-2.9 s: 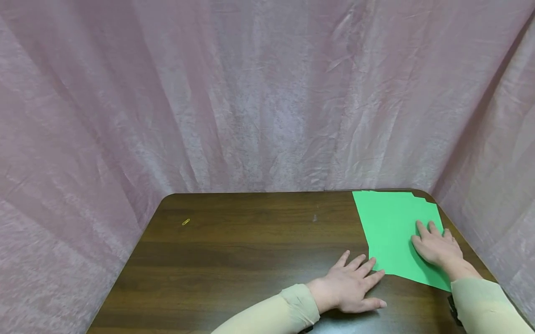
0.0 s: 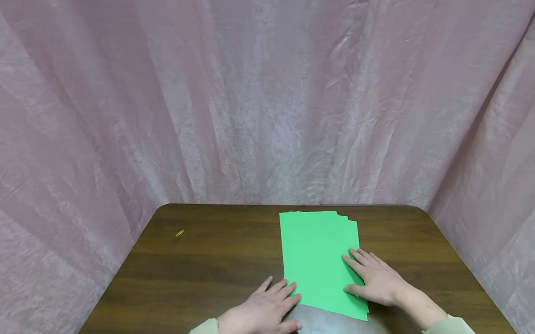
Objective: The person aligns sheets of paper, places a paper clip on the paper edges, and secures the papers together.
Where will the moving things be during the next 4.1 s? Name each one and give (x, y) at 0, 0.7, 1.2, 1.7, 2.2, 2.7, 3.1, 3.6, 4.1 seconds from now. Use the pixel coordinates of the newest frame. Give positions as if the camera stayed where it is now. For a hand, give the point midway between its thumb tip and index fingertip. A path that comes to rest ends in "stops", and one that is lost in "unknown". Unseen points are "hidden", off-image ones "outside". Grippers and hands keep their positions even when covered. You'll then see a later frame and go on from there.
stack of green paper sheets: (320, 258) (296, 258) (291, 258) (291, 258) (291, 258) (291, 258) (291, 258) (291, 257) (291, 252)
left hand: (299, 308) (271, 303) (264, 295) (254, 257) (244, 248) (244, 249) (246, 250) (248, 251) (254, 255)
right hand: (340, 269) (315, 275) (309, 271) (326, 244) (338, 248) (338, 253) (333, 254) (333, 253) unknown

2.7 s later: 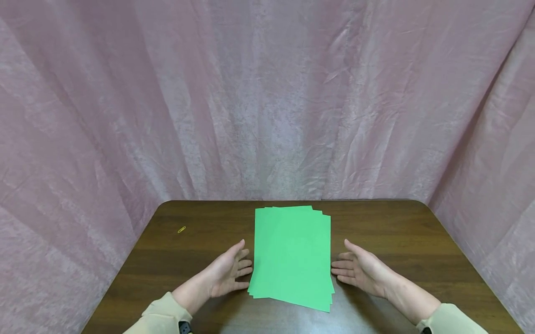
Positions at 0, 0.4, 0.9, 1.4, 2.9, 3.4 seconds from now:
left hand: (245, 245) (247, 245) (249, 247) (256, 251) (265, 256) (267, 259)

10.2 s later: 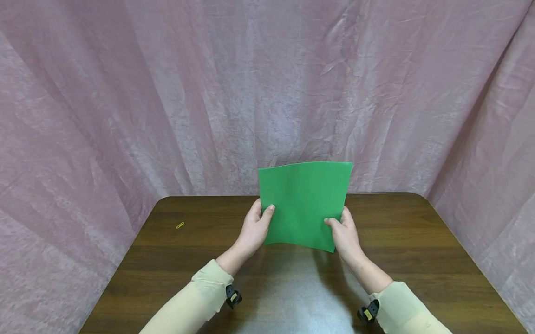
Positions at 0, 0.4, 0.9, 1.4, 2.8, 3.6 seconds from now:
right hand: (325, 212) (323, 209) (325, 209) (330, 177) (262, 180) (329, 178)

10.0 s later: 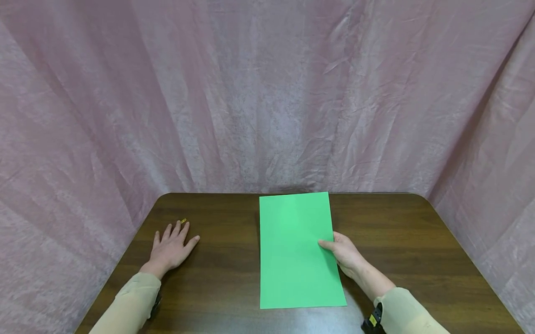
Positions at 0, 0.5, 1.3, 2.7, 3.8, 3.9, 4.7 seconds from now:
yellow paper clip: hidden (192, 221) (225, 224) (241, 230) stops

